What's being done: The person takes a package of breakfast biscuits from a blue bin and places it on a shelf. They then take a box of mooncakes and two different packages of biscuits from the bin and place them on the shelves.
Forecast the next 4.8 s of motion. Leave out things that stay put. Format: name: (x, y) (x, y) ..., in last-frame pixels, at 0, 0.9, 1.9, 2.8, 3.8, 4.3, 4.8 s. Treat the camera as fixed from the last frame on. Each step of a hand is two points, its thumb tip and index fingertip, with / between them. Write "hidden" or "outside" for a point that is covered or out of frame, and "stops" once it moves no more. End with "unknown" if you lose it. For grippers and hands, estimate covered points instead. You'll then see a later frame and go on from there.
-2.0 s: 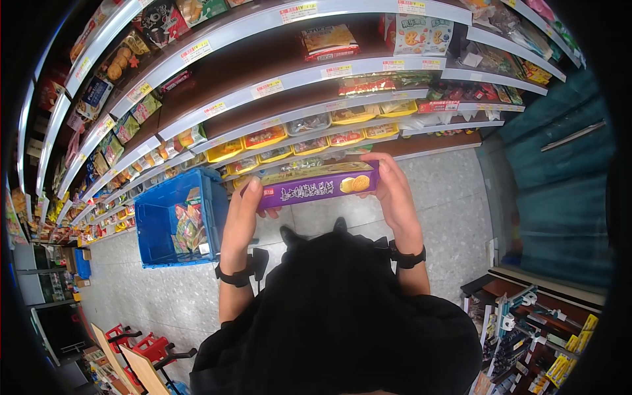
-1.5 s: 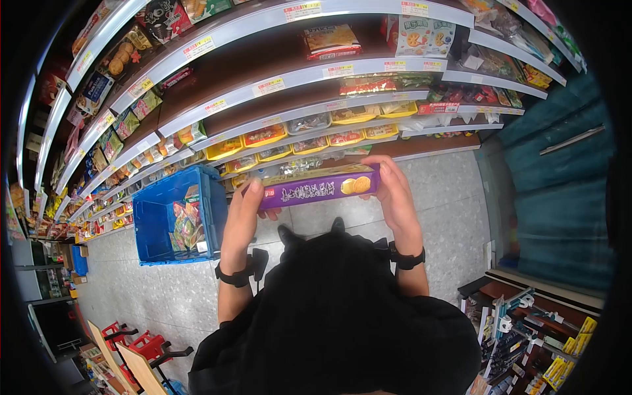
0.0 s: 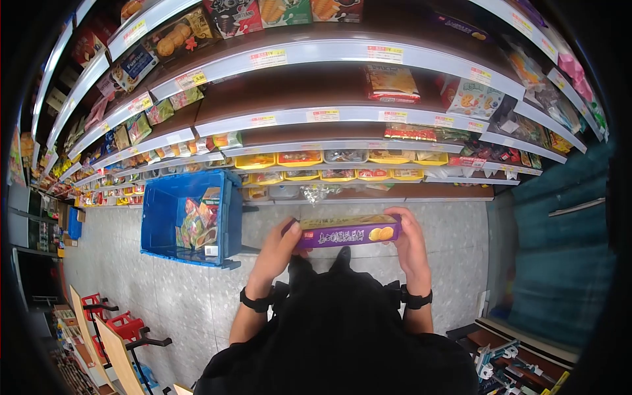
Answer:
purple and yellow biscuit package: (347, 232) (278, 213) (328, 211) (309, 233) (246, 244) (276, 235) (365, 219)
left hand: (298, 224)/(307, 234) (230, 193)/(254, 209) (283, 200)/(293, 221) (265, 229)/(278, 242) (208, 226)/(232, 245) (227, 216)/(255, 241) (312, 201)/(330, 227)
right hand: (405, 218)/(389, 212) (335, 211)/(325, 204) (378, 197)/(363, 202) (361, 215)/(344, 223) (281, 240)/(277, 248) (321, 229)/(313, 237) (416, 214)/(403, 219)

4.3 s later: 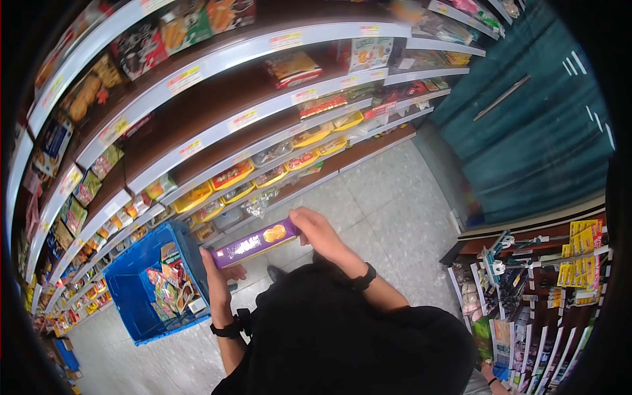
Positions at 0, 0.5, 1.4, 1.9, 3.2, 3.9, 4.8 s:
purple and yellow biscuit package: (255, 243) (325, 188) (347, 170) (355, 158) (360, 161) stops
left hand: (201, 251)/(237, 263) (272, 194)/(297, 212) (305, 173)/(320, 186) (313, 154)/(321, 163) (314, 161)/(329, 175) stops
right hand: (294, 213)/(289, 226) (364, 162)/(356, 172) (378, 149)/(367, 155) (390, 147)/(377, 146) (394, 143)/(380, 152) (397, 145)/(381, 152) (400, 142)/(384, 148)

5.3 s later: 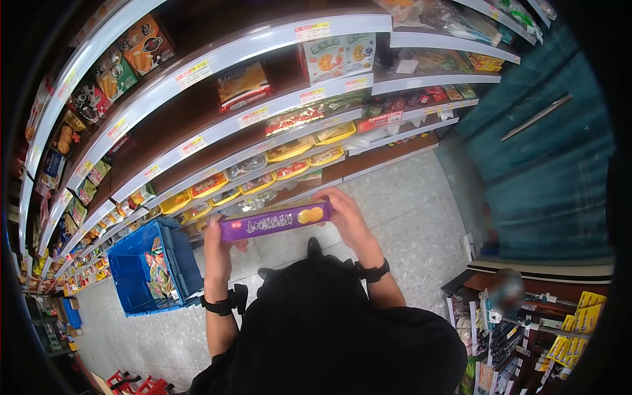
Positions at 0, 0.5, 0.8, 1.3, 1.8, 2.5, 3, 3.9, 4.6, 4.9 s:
purple and yellow biscuit package: (275, 220) (278, 221) (278, 222) (275, 224) (268, 218) (260, 216) (266, 222) (266, 216) (236, 35) outside
left hand: (210, 220)/(236, 220) (213, 223)/(239, 223) (212, 225)/(239, 226) (207, 228)/(236, 230) (207, 227)/(232, 222) (220, 236)/(221, 215) (226, 238)/(223, 215) (230, 236)/(217, 205) (166, 71)/(162, 49) outside
right hand: (333, 195)/(316, 197) (336, 197)/(319, 200) (337, 198)/(319, 200) (333, 202)/(315, 204) (321, 210)/(308, 199) (314, 224)/(309, 180) (310, 211)/(305, 195) (310, 201)/(304, 188) (347, 199)/(328, 191) (366, 216)/(352, 210)

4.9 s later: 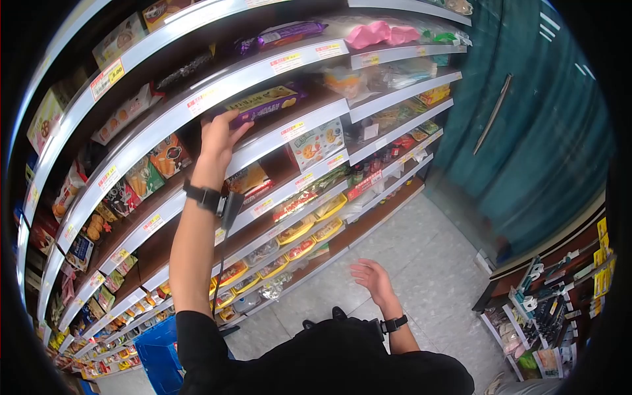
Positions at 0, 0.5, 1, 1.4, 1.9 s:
purple and yellow biscuit package: (257, 105) (278, 101) (277, 101) (277, 101) hidden
left hand: (235, 108)/(224, 108) (257, 112)/(236, 101) (281, 135)/(266, 113) (254, 309)/(253, 302) (192, 376)/(193, 373)
right hand: (372, 261)/(359, 261) (381, 253)/(371, 253) (357, 254)/(350, 256) (335, 271)/(329, 274) (280, 359)/(285, 356)

